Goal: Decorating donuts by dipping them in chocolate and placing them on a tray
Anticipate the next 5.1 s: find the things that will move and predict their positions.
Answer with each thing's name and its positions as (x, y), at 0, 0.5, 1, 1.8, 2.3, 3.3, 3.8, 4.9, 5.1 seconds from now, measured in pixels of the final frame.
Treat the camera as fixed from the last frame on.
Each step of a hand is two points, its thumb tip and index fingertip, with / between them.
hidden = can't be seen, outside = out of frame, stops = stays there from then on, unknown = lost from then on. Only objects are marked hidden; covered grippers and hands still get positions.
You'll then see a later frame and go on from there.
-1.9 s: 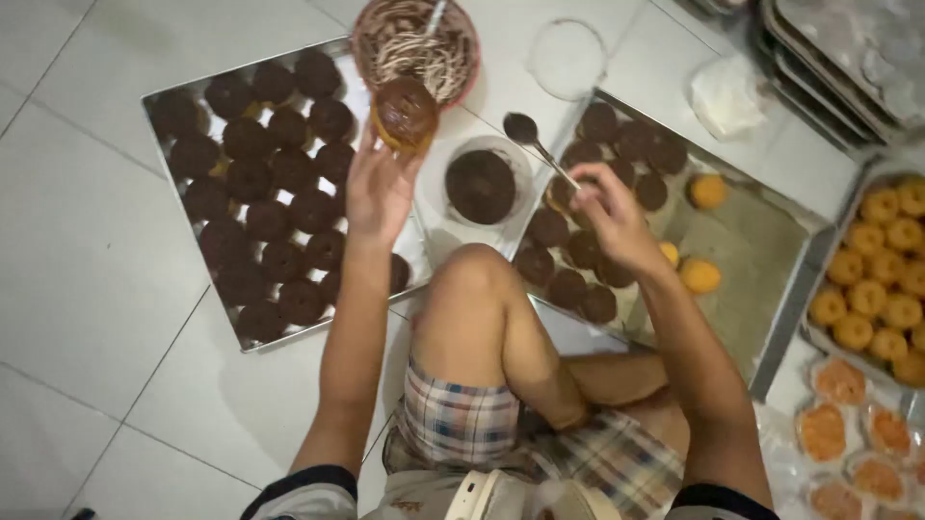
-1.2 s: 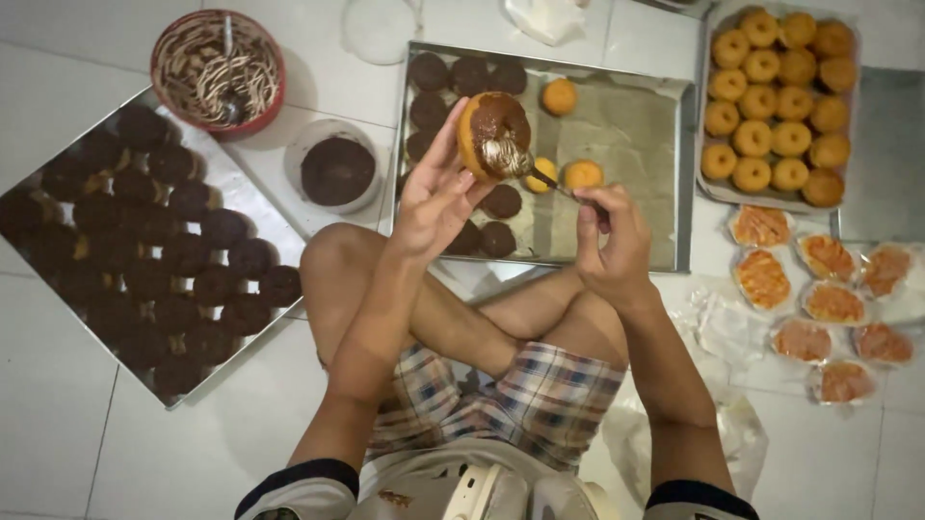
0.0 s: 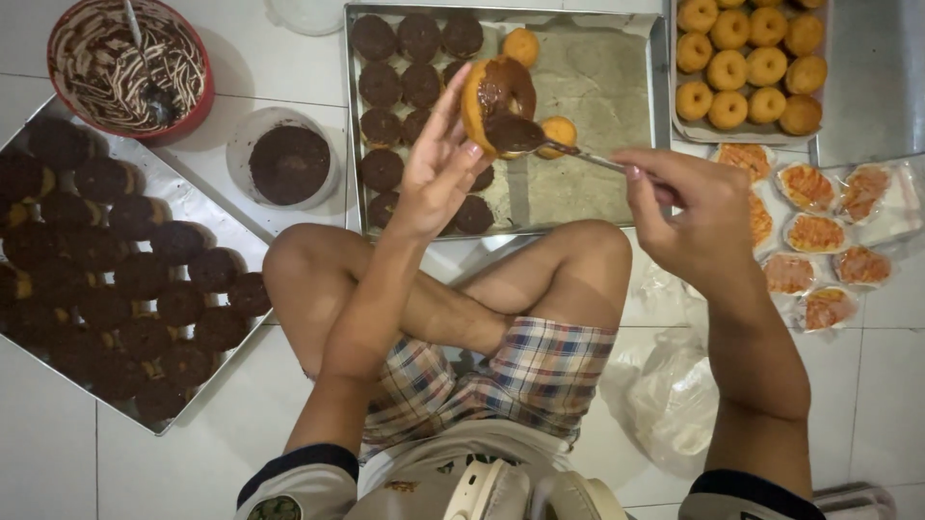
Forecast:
chocolate-glazed donut: (499, 105) (498, 108) (491, 106) (497, 115) (504, 119) (538, 140) (543, 151) stops
metal spoon: (561, 149) (558, 151) (551, 151) (568, 161) (570, 168) (596, 180) (611, 165) (614, 146) (601, 158)
left hand: (482, 145)/(464, 71) (483, 149)/(461, 72) (477, 150)/(454, 73) (470, 152)/(473, 95) (481, 160)/(480, 94) (516, 174)/(513, 105) (522, 183)/(523, 115) (515, 186)/(519, 118) (514, 185)/(519, 118)
right hand: (633, 170)/(610, 160) (632, 174)/(606, 166) (630, 179)/(610, 170) (634, 192)/(611, 179) (634, 201)/(611, 189) (654, 186)/(657, 192) (668, 172)/(690, 203) (668, 157)/(679, 176) (661, 165)/(672, 181)

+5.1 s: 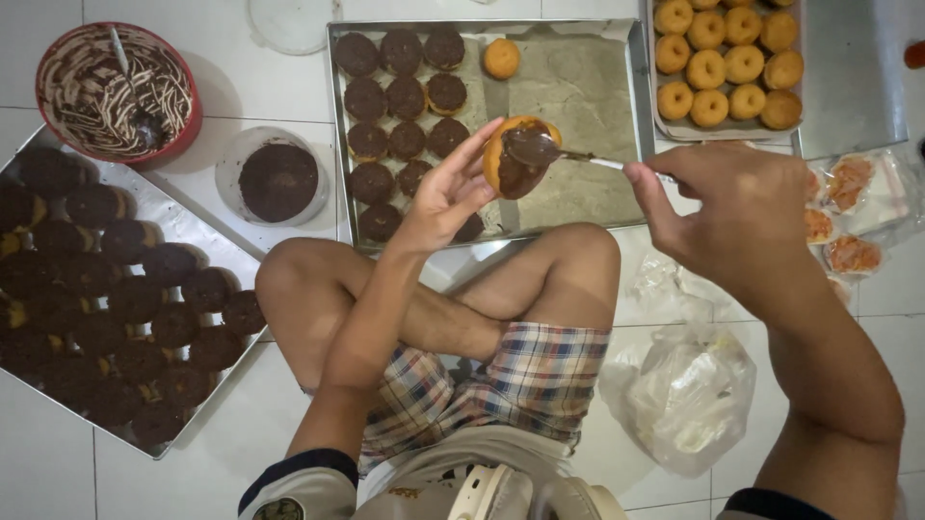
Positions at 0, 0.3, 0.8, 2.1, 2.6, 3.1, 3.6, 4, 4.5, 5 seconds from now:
chocolate-glazed donut: (519, 156) (516, 157) (507, 158) (491, 172) (502, 174) (492, 148) (498, 146) (507, 148) (500, 142) (494, 139)
metal spoon: (578, 156) (595, 146) (589, 155) (601, 161) (610, 177) (586, 169) (585, 163) (589, 140) (582, 172) (565, 174)
left hand: (496, 187)/(497, 122) (494, 187)/(496, 123) (481, 187)/(486, 119) (454, 195)/(479, 139) (466, 197)/(487, 139) (468, 178)/(470, 113) (477, 182)/(476, 117) (485, 184)/(485, 119) (480, 177)/(477, 112) (472, 175)/(470, 116)
right hand: (636, 160)/(649, 175) (650, 152)/(663, 164) (647, 161)/(658, 175) (656, 170)/(663, 182) (662, 181)/(665, 194) (637, 178)/(651, 196) (631, 176)/(646, 192) (635, 153)/(643, 166) (625, 179)/(641, 190) (607, 182)/(621, 194)

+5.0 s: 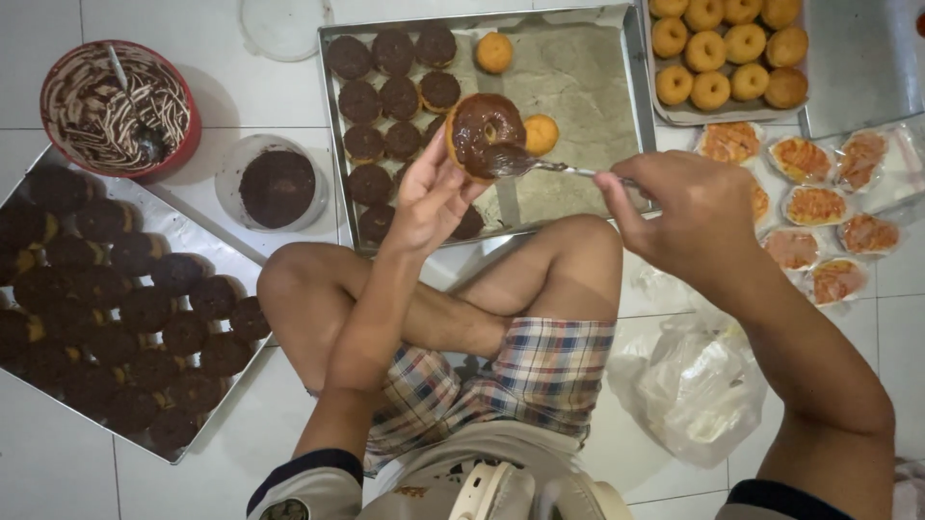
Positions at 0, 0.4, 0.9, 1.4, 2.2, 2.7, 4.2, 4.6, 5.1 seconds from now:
chocolate-glazed donut: (484, 136) (478, 135) (485, 137) (487, 140) (460, 145) (156, 257) (234, 180) (230, 162) (251, 194)
metal spoon: (555, 168) (566, 154) (575, 151) (592, 151) (594, 119) (290, 137) hidden (186, 112) (186, 112)
left hand: (463, 173)/(460, 114) (453, 167)/(463, 118) (455, 166)/(471, 122) (457, 168)/(473, 123) (434, 172)/(443, 121) (200, 272)/(176, 235) (266, 199)/(257, 208) (246, 199)/(250, 214) (243, 199)/(248, 216)
right hand: (598, 173)/(613, 184) (618, 173)/(623, 182) (618, 167)/(623, 180) (637, 165)/(637, 179) (640, 136)/(630, 146) (326, 145)/(309, 142) (270, 173)/(265, 152) (276, 156)/(270, 133) (299, 192)/(269, 173)

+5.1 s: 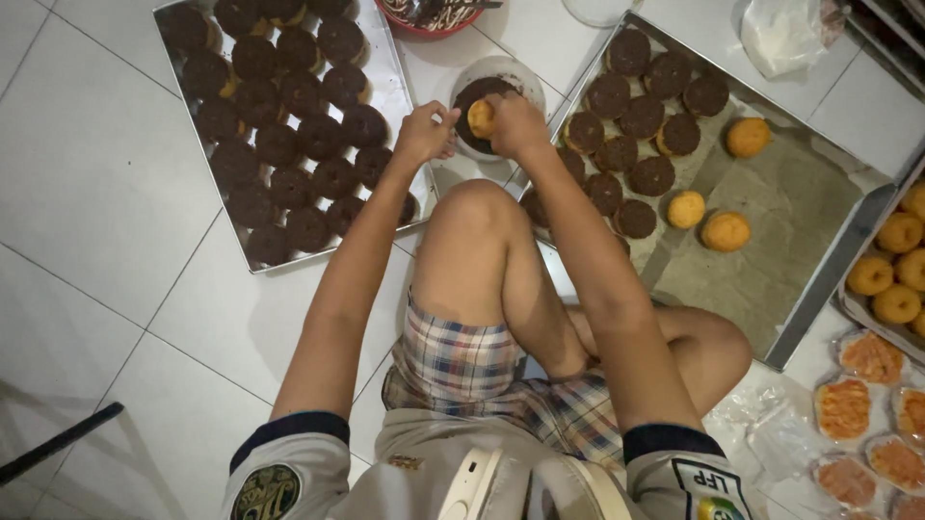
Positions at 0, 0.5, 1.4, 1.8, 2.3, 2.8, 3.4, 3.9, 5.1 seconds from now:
chocolate-glazed donut: (486, 117) (481, 114) (517, 105) (520, 95) (694, 180) (660, 264) stops
left hand: (459, 110)/(449, 125) (462, 112)/(451, 130) (465, 113)/(460, 125) (468, 110)/(462, 127) (590, 104)/(581, 92) (666, 240)/(672, 234) (689, 223)/(694, 223) (688, 217)/(692, 215) (691, 178)/(693, 170)
right hand: (497, 134)/(485, 101) (480, 130)/(482, 99) (543, 108)/(519, 78) (538, 106)/(524, 72) (707, 201)/(705, 164) (676, 264)/(669, 252) (693, 269)/(669, 258) (722, 224)/(756, 225) (728, 134)/(769, 121)

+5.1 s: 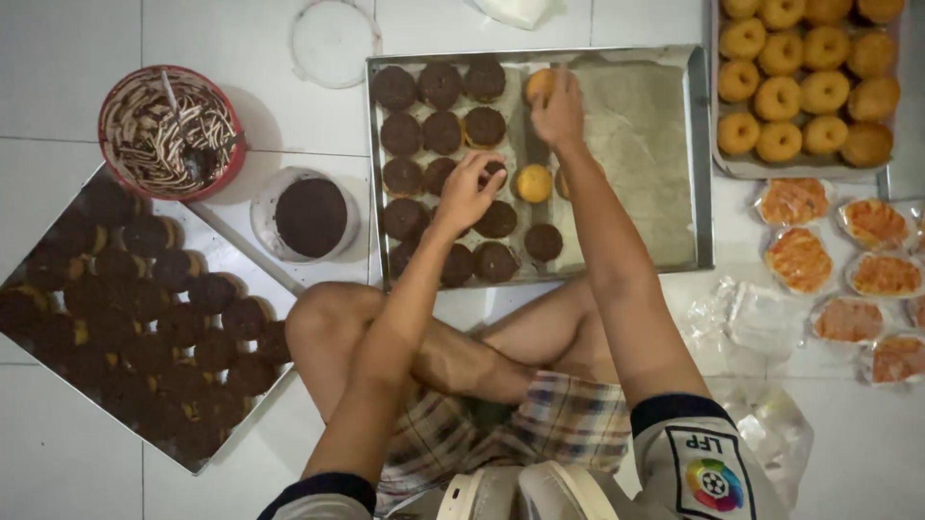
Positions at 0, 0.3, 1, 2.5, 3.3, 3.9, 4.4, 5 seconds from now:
plain golden donut: (542, 87) (543, 104) (538, 244) (479, 306) outside outside outside outside
left hand: (503, 171)/(504, 160) (505, 170)/(505, 160) (537, 249)/(528, 215) (502, 303)/(466, 269) (638, 511)/(619, 441) outside/(609, 494) outside/(528, 479) outside/(387, 507)
right hand: (538, 92)/(564, 60) (534, 110)/(563, 95) (531, 247)/(555, 209) (494, 291)/(483, 261) (664, 449)/(663, 441) (661, 449)/(651, 425) (586, 353)/(564, 328) (665, 358)/(652, 349)

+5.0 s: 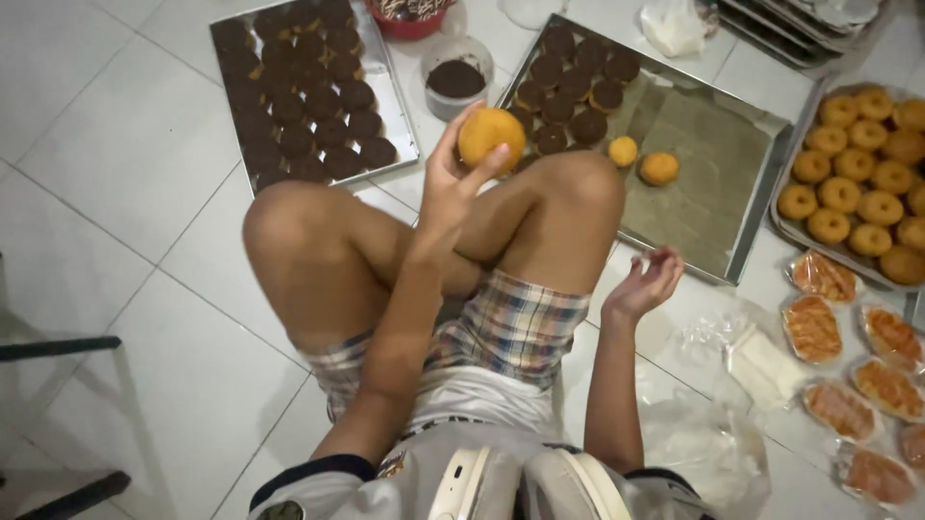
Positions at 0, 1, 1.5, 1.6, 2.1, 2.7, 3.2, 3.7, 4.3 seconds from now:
plain golden donut: (490, 140) outside outside outside outside outside outside outside outside
left hand: (512, 150)/(483, 101) outside outside outside outside outside outside outside outside
right hand: (673, 258)/(665, 251) (558, 332)/(562, 326) unknown

